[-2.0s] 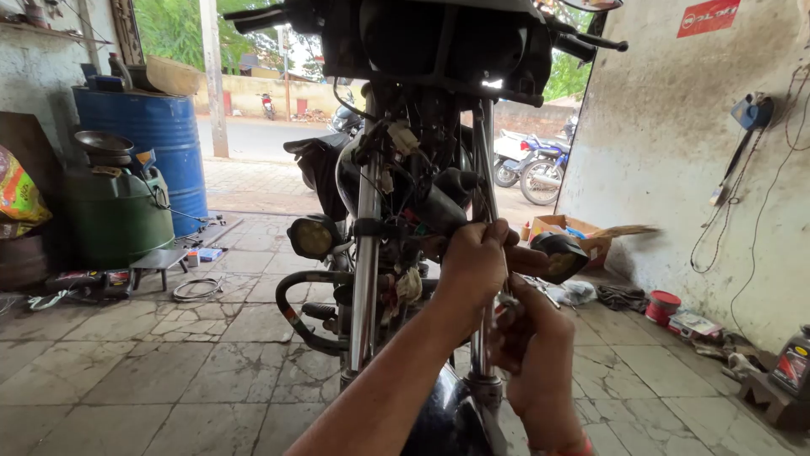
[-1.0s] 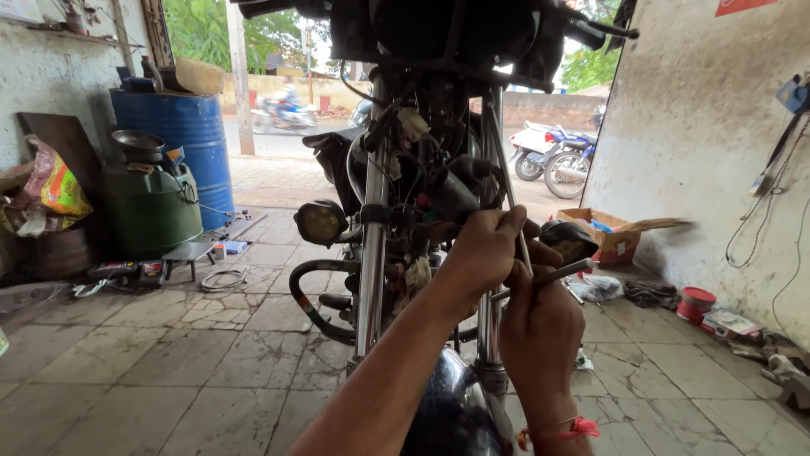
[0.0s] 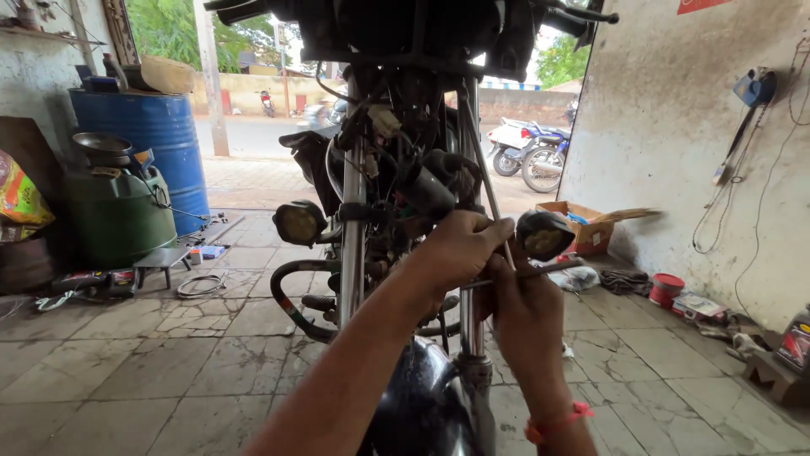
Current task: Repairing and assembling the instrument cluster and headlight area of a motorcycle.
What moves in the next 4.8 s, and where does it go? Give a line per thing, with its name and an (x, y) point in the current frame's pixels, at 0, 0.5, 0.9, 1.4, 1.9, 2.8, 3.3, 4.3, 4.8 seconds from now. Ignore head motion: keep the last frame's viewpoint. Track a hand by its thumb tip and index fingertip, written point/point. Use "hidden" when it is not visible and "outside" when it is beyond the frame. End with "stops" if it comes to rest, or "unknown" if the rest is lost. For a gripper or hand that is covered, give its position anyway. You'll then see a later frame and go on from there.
T-handle socket wrench: (491, 196) (481, 198) (482, 217) (476, 204) (497, 216) (504, 228) (499, 214) (476, 182) (459, 207)
motorcycle front fork and handlebar assembly: (410, 218) (410, 218) (410, 218) (410, 218) (410, 218) (433, 239) (440, 222) (474, 193) (474, 193)
left hand: (502, 217)/(507, 251) (494, 198)/(501, 244) (498, 181)/(485, 200) (463, 91)/(448, 90) (455, 83)/(448, 98) (467, 126)/(434, 87) (482, 117)/(447, 70) (481, 145)/(464, 152) (477, 176)/(464, 159)
right hand: (501, 258)/(478, 276) (517, 277)/(486, 313) (487, 265)/(470, 266) (476, 264)/(479, 274) (502, 290)/(496, 287) (536, 324)/(528, 329) (508, 287)/(513, 297) (469, 261)/(475, 281) (443, 271)/(444, 282)

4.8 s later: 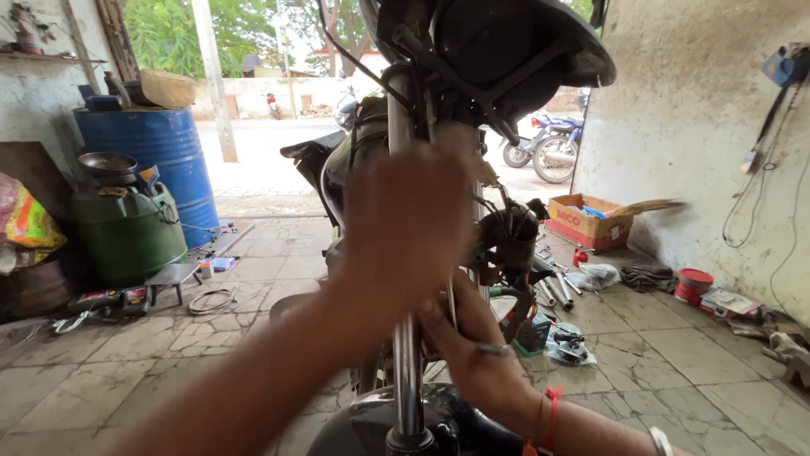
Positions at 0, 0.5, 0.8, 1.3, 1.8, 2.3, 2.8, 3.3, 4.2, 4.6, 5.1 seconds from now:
T-handle socket wrench: (445, 234) (441, 213) (451, 216) (466, 220) (470, 216) (461, 214) (459, 212) (464, 211) (470, 215) (466, 211) (463, 213)
left hand: (459, 207)/(445, 189) (486, 321)/(486, 348) (416, 338)/(427, 324) (481, 349)/(462, 322) (488, 315)/(524, 330) (459, 314)/(507, 326) (466, 301)/(506, 311) (479, 323)/(461, 323) (477, 310)/(518, 325) (473, 313)/(508, 318) (468, 312)/(507, 325)
right hand: (430, 308)/(433, 318) (418, 336)/(419, 321) (437, 337)/(468, 286) (481, 313)/(495, 267) (463, 262)/(467, 265) (454, 248)/(464, 257) (450, 234)/(458, 248) (454, 225)/(462, 236) (457, 219)/(461, 233) (454, 214)/(460, 226) (449, 209)/(458, 221)

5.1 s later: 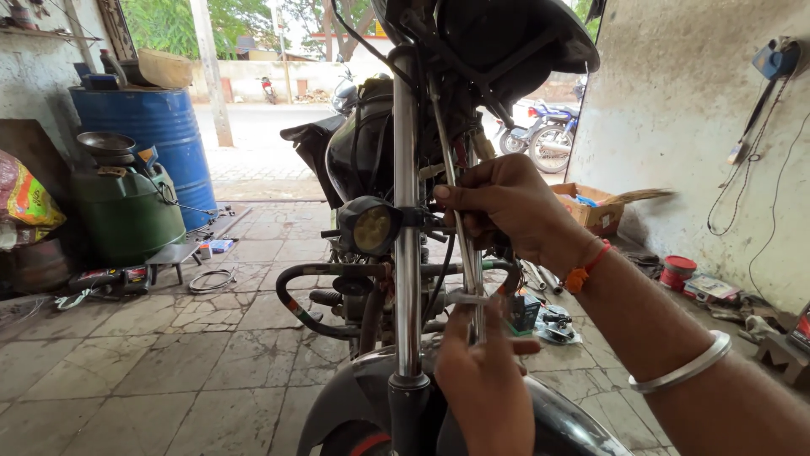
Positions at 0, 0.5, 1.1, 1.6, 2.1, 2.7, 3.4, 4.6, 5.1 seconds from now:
left hand: (457, 293)/(495, 307) (467, 305)/(504, 325) (471, 303)/(480, 315) (442, 307)/(488, 330) (434, 302)/(487, 315) (461, 291)/(515, 300) (443, 296)/(499, 296) (420, 270)/(450, 288) (488, 250)/(487, 266)
right hand: (442, 192)/(450, 205) (446, 184)/(451, 200) (450, 176)/(451, 192) (441, 177)/(445, 193) (441, 172)/(443, 189) (442, 169)/(446, 185) (448, 165)/(443, 195) (453, 184)/(454, 194) (444, 197)/(457, 201)

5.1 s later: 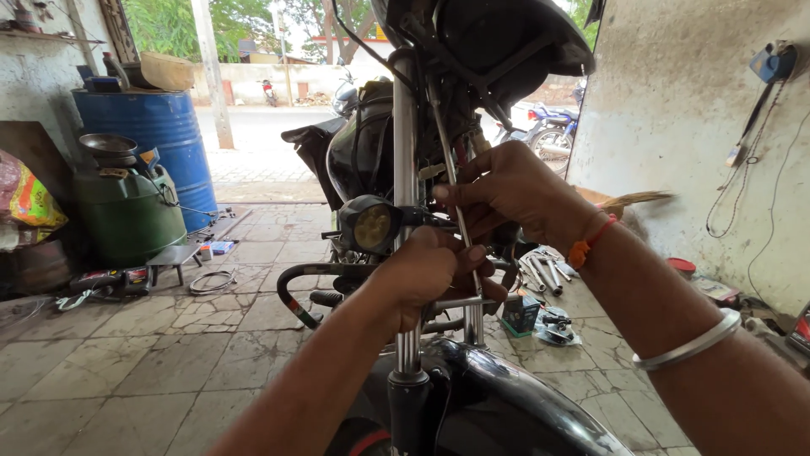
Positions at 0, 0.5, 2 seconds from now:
T-handle socket wrench: (457, 203) (462, 200) (467, 222)
left hand: (485, 244)/(485, 260) (499, 241)/(497, 257) (486, 253)/(499, 278)
right hand: (442, 191)/(455, 196) (454, 188)/(454, 192) (432, 100)/(440, 79)

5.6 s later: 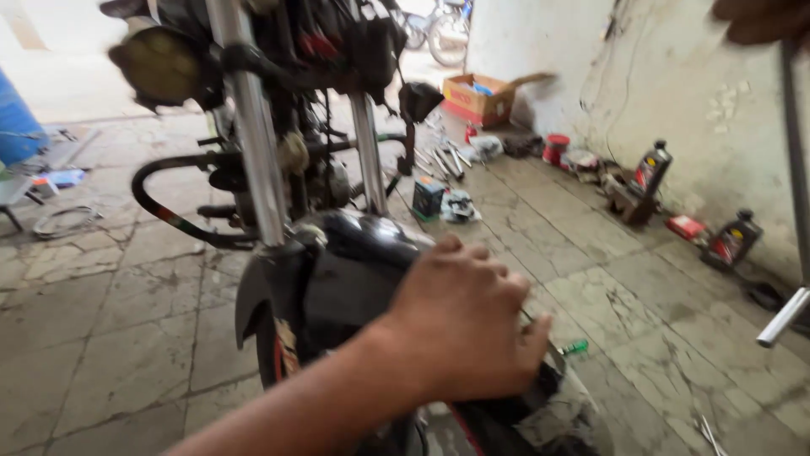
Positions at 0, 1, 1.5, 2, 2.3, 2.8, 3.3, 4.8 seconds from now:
motorcycle front fork and handlebar assembly: (310, 95) (280, 324) (280, 324) (278, 127) (261, 12) (248, 13) (300, 122) outside

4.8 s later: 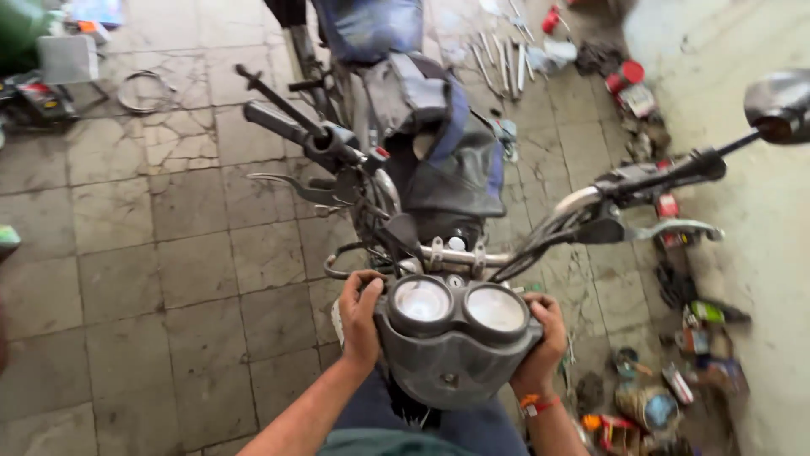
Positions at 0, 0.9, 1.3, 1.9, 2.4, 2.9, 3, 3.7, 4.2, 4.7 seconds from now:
black twin-dial instrument cluster: (456, 336) (447, 326) (452, 317) (449, 315) (450, 311) (452, 308) (452, 307) (451, 316) (441, 327) (440, 324)
left hand: (376, 280)/(383, 277) (345, 281)/(375, 294) (371, 286)/(377, 290) (433, 338)/(406, 286) (438, 330)/(406, 285) (439, 330)/(410, 282) (440, 329)/(411, 282) (405, 287)/(392, 283) (388, 290)/(385, 287) (389, 285)/(381, 295)
right hand: (545, 303)/(533, 294) (521, 269)/(507, 274) (521, 278)/(511, 270) (477, 327)/(484, 276) (481, 316)/(487, 276) (482, 312)/(488, 268) (482, 311)/(491, 263) (516, 261)/(491, 261) (495, 265)/(497, 268) (489, 277)/(492, 284)

